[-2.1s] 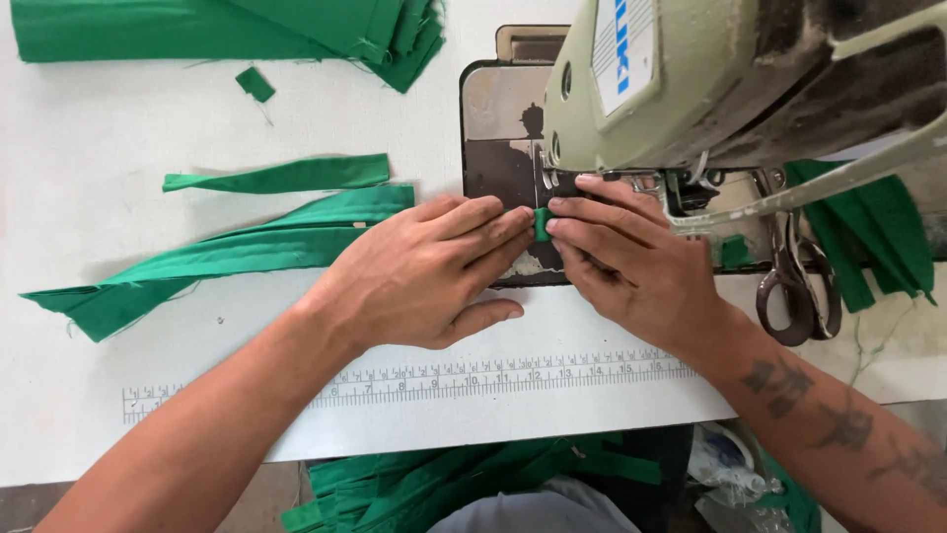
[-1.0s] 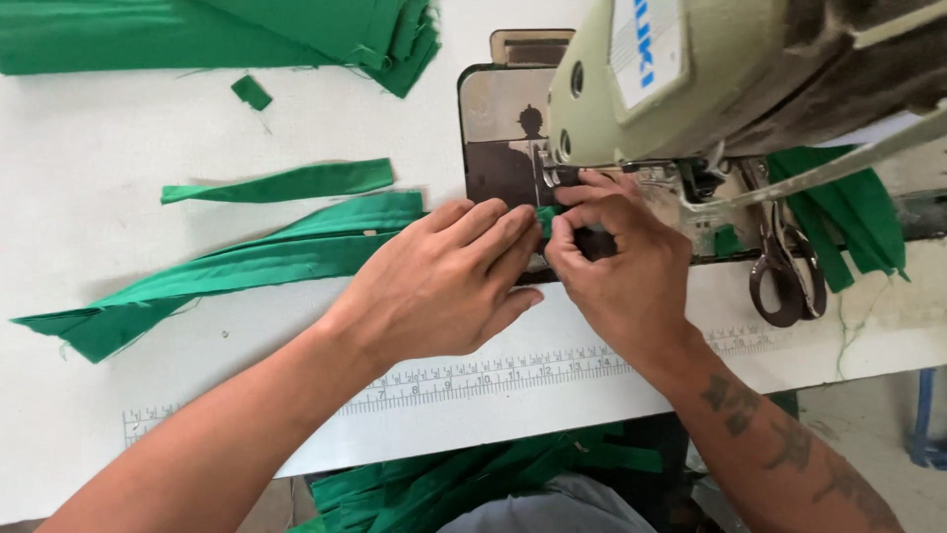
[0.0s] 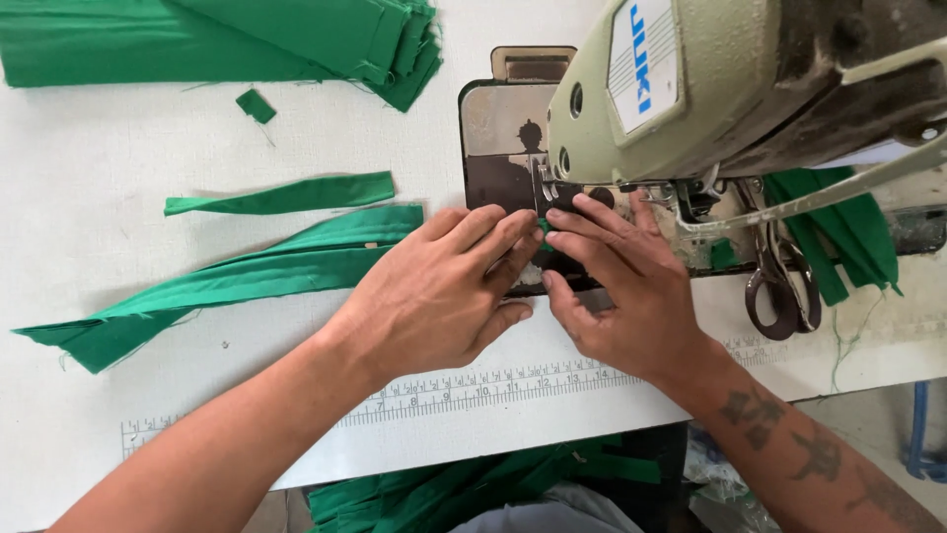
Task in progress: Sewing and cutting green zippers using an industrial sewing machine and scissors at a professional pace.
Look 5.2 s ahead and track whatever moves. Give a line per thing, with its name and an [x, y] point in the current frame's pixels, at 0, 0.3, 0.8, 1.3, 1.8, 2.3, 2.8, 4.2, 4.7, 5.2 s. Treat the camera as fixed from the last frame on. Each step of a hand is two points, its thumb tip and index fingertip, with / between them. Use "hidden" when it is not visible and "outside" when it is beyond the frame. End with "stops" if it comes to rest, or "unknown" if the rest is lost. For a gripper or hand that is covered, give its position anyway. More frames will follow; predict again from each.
green zipper panel: [237, 278] [240, 278] [240, 281] [241, 280] [250, 277] stops
left hand: [537, 313]/[532, 232] [541, 318]/[538, 228] [541, 326]/[530, 239] [540, 334]/[543, 238] [532, 328]/[534, 242] [541, 321]/[548, 240] [536, 313]/[550, 235] [554, 342]/[549, 237] [543, 334]/[545, 242] [541, 326]/[552, 238]
right hand: [550, 275]/[549, 246] [555, 251]/[552, 236] [553, 247]/[550, 237] [591, 254]/[568, 223] [569, 266]/[552, 240] [567, 252]/[563, 229] [587, 259]/[563, 237] [571, 261]/[577, 222] [561, 250]/[554, 235] [574, 271]/[560, 244]

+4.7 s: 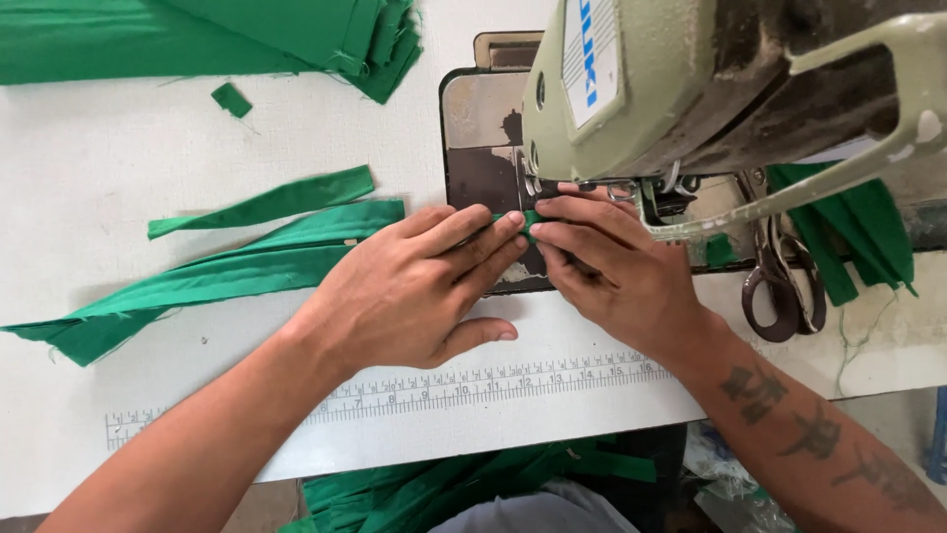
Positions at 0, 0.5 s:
right hand: [543, 248]/[534, 233] [557, 270]/[541, 242]

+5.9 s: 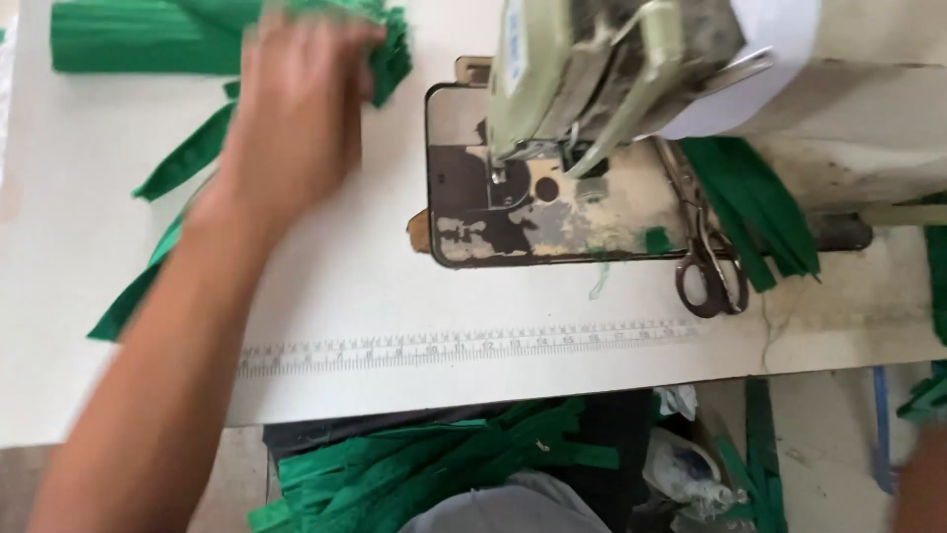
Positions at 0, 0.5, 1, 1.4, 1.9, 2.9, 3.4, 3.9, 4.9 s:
large metal scissors: [695, 230] [693, 245] [589, 326] [561, 318] [547, 348] [732, 265] stops
green zipper panel: [148, 278] [198, 302] [191, 310] [194, 309] [200, 312] hidden hidden hidden hidden
green zipper panel: hidden hidden hidden hidden hidden [619, 367] hidden hidden [447, 485]
narrow green fabric strip: [185, 154] [185, 154] [185, 154] [185, 154] [185, 154] [185, 154] [185, 154] [334, 175] [514, 476]
left hand: [328, 88]/[365, 54] [429, 341]/[428, 346] [441, 345]/[437, 346] [444, 343]/[437, 355] [456, 341]/[447, 345] unknown

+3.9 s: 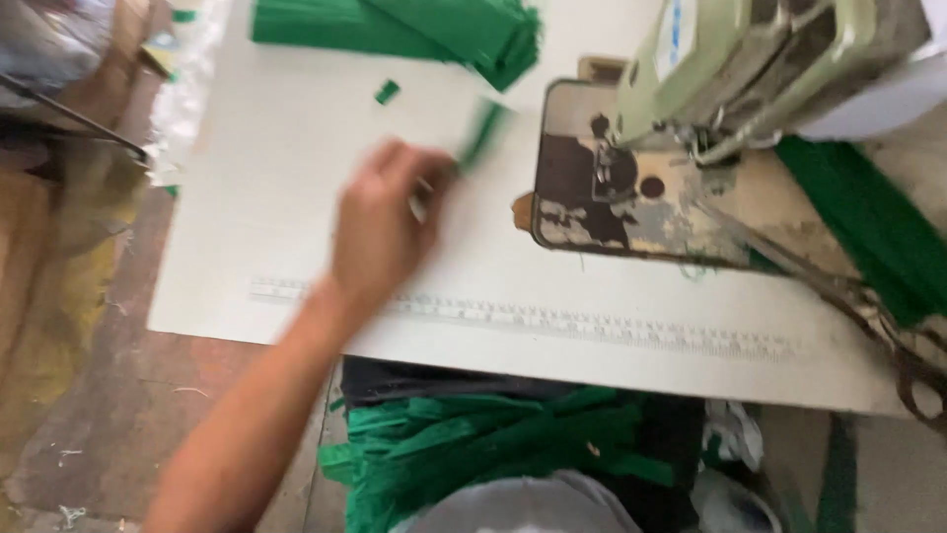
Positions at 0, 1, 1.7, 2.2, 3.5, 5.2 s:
large metal scissors: [829, 289] [829, 289] [829, 289] [829, 289] [829, 289] [849, 296]
green zipper panel: hidden [524, 449] [446, 233] [450, 228] [402, 242] [398, 234]
narrow green fabric strip: [473, 145] [596, 450] [627, 315] [829, 334] [532, 292] [521, 293]
left hand: [440, 188]/[450, 175] [487, 410]/[499, 405] [547, 283]/[509, 164] [559, 355]/[563, 235] [482, 308]/[484, 306] [481, 292]/[496, 288]
right hand: [856, 345]/[843, 340] [572, 475]/[556, 438] [609, 325]/[609, 267] [833, 316]/[808, 310] [644, 304]/[656, 248] [927, 337]/[903, 306]

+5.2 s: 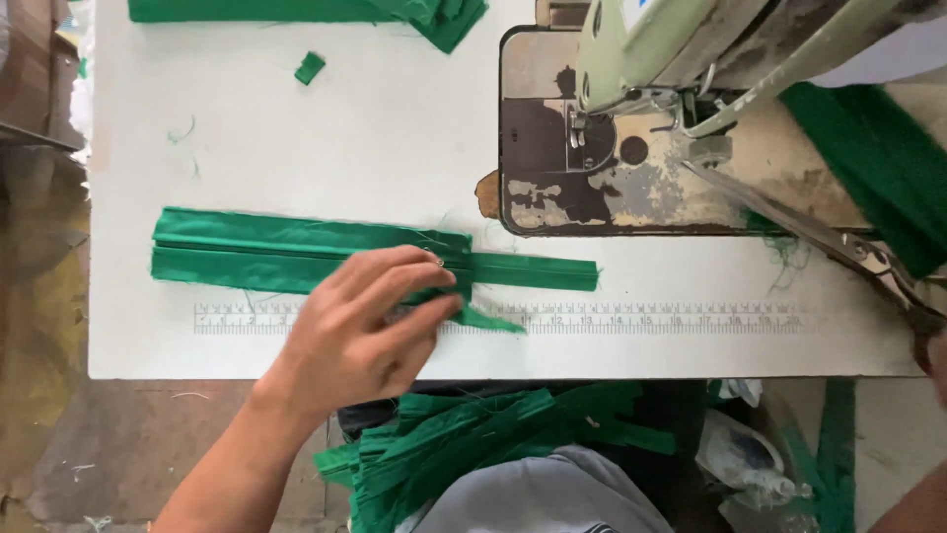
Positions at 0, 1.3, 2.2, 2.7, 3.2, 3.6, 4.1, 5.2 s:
large metal scissors: [843, 249] [576, 322] [577, 326] [585, 323] [676, 237] [851, 286] [863, 272] [863, 272]
green zipper panel: [333, 258] [490, 349] [493, 351] [492, 353] [464, 326] [339, 219] [337, 260] [366, 235]
narrow green fabric strip: [476, 317] [537, 362] [540, 366] [539, 370] [527, 354] [437, 324] [456, 307] hidden
small green fabric square: [764, 221] [764, 221] [764, 221] [764, 221] [764, 221] [764, 221] [693, 226] [706, 220]
left hand: [437, 310]/[454, 304] [519, 380]/[514, 353] [524, 390]/[521, 364] [512, 391]/[515, 366] [459, 379]/[482, 359] [411, 300]/[407, 291] [418, 304]/[415, 302] [539, 247]/[518, 244]
right hand: [926, 289]/[901, 255] [560, 341]/[599, 348] [562, 346]/[598, 340] [564, 334]/[606, 341] [679, 254]/[686, 234] [738, 212]/[772, 155] [636, 261]/[686, 162] [582, 314]/[592, 264]

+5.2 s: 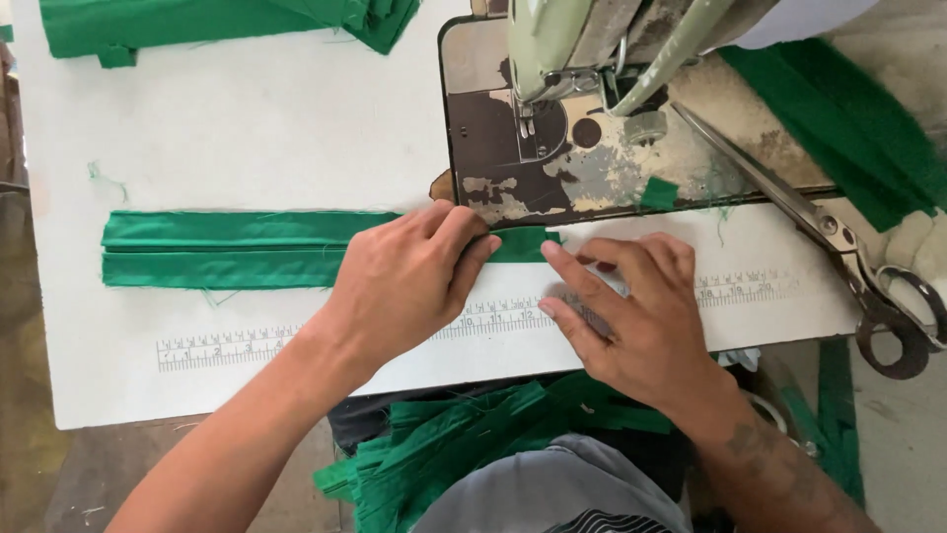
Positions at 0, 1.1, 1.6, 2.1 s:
green zipper panel: [311, 249] [311, 246] [305, 246] [287, 158]
left hand: [491, 240]/[470, 239] [500, 255]/[498, 237] [489, 288]/[520, 251] [480, 206]/[506, 162]
right hand: [546, 302]/[547, 251] [581, 273]/[543, 249] [591, 225]/[572, 177] [589, 161]/[586, 112]

